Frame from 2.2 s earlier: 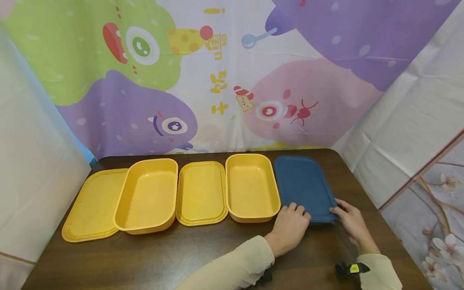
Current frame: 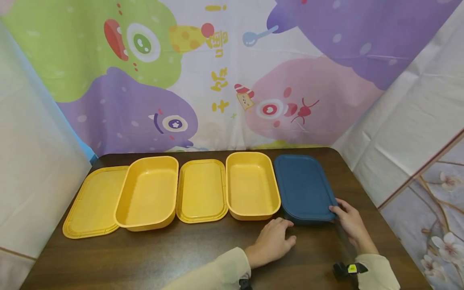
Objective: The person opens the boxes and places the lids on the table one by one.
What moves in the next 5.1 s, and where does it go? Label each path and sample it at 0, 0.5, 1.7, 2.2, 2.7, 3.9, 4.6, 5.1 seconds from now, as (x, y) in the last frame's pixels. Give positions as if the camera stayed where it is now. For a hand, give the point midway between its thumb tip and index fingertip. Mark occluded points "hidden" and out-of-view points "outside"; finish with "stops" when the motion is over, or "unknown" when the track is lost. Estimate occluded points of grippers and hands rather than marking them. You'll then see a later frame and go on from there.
left hand: (288, 226) (285, 218) (286, 206) stops
right hand: (323, 199) (323, 199) (322, 199) (309, 205) (300, 211) (295, 214) (295, 213) (299, 209)

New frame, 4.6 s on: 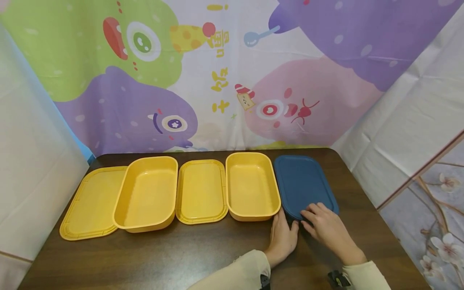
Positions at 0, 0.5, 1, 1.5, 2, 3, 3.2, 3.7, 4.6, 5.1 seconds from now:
dark blue plastic lid: (305, 186) (306, 183) (308, 179) (312, 175) (317, 172) (335, 169) (337, 169) (341, 169) (345, 176) (346, 178)
right hand: (296, 214) (300, 210) (307, 204) (315, 200) (323, 196) (346, 190) (349, 190) (356, 190) (359, 194) (358, 198)

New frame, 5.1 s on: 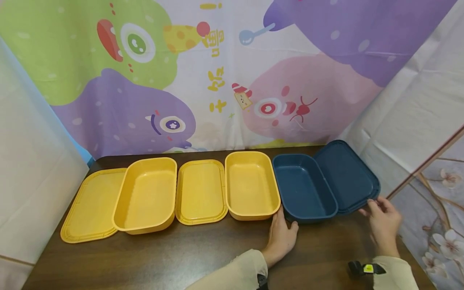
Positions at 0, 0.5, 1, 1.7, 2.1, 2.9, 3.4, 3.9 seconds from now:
dark blue plastic lid: (346, 176) (345, 177) (345, 179) (345, 184) stops
right hand: (358, 195) (356, 199) (357, 203) (355, 211) (354, 213) (348, 212) (344, 210) unknown

